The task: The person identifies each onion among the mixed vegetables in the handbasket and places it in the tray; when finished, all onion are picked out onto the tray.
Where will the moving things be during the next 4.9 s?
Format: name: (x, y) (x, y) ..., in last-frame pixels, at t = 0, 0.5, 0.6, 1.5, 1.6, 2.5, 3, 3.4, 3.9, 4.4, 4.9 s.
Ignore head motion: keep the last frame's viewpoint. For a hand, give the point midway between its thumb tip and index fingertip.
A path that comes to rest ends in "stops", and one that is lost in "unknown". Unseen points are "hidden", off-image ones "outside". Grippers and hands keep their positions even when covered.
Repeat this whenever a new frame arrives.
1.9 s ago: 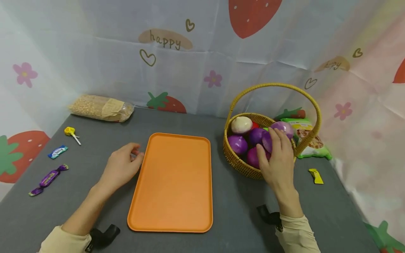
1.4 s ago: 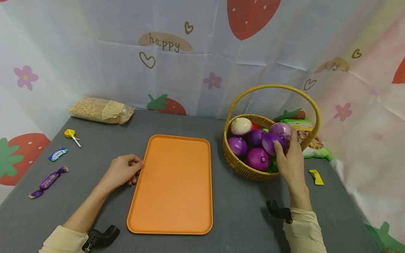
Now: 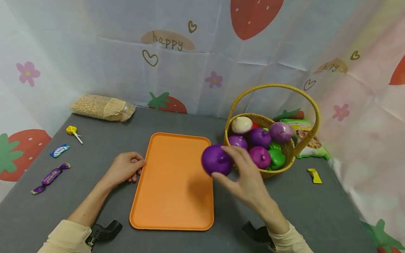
large dark purple onion: (217, 162) (163, 204) (157, 211) (145, 212) stops
magenta onion: (259, 157) (259, 157) (259, 157) (259, 157) (259, 157) (259, 157) (258, 157) (257, 156) (259, 154) (220, 173) (186, 204)
right hand: (214, 159) (161, 199) (157, 204) (149, 206) (148, 206) (219, 161) (253, 151) (250, 151) (251, 149) (214, 169) (183, 200)

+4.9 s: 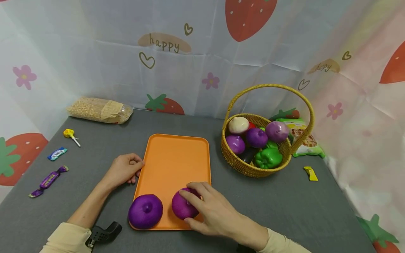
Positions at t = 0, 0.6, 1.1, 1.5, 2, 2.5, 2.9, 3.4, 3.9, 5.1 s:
magenta onion: (185, 204) (179, 208) (180, 207) (178, 207) stops
right hand: (182, 200) (176, 206) (176, 202) (174, 203) (173, 204) (174, 203) (173, 204) (174, 204) (220, 152) (252, 140)

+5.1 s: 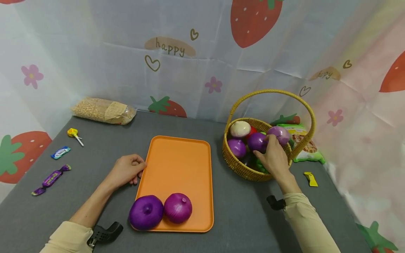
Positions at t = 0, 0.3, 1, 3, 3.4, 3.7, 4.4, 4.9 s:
small purple onion: (258, 142) (260, 141) (207, 165) (198, 167) stops
right hand: (254, 143) (254, 140) (205, 164) (196, 168) (196, 168) (207, 158) (256, 120) (266, 125)

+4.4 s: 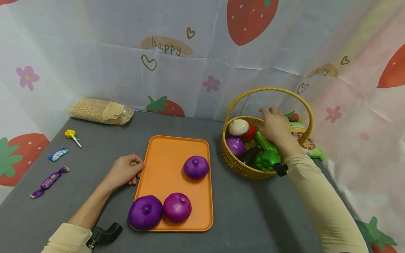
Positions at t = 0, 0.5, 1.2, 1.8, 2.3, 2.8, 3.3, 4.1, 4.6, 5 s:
white and lilac onion: (275, 134) (274, 135) (272, 133) (263, 132) (229, 156) (206, 179) (200, 176) stops
right hand: (254, 118) (264, 123) (262, 129) (253, 127) (225, 152) (203, 178) (197, 176) stops

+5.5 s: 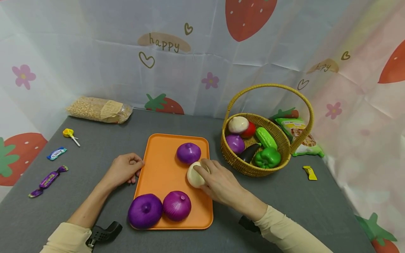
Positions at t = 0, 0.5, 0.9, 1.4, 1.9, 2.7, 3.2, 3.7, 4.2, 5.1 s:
white and lilac onion: (239, 125) (239, 125) (239, 125) (239, 125) (239, 125) (239, 125) (235, 126) (239, 124) (229, 130) (168, 171)

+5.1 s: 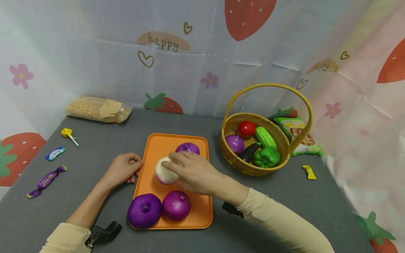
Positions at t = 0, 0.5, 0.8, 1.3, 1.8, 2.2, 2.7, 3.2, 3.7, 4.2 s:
right hand: (170, 169) (168, 175) (169, 175) (171, 175) (170, 173) (170, 172) (193, 146) (227, 127) (226, 138) (227, 142)

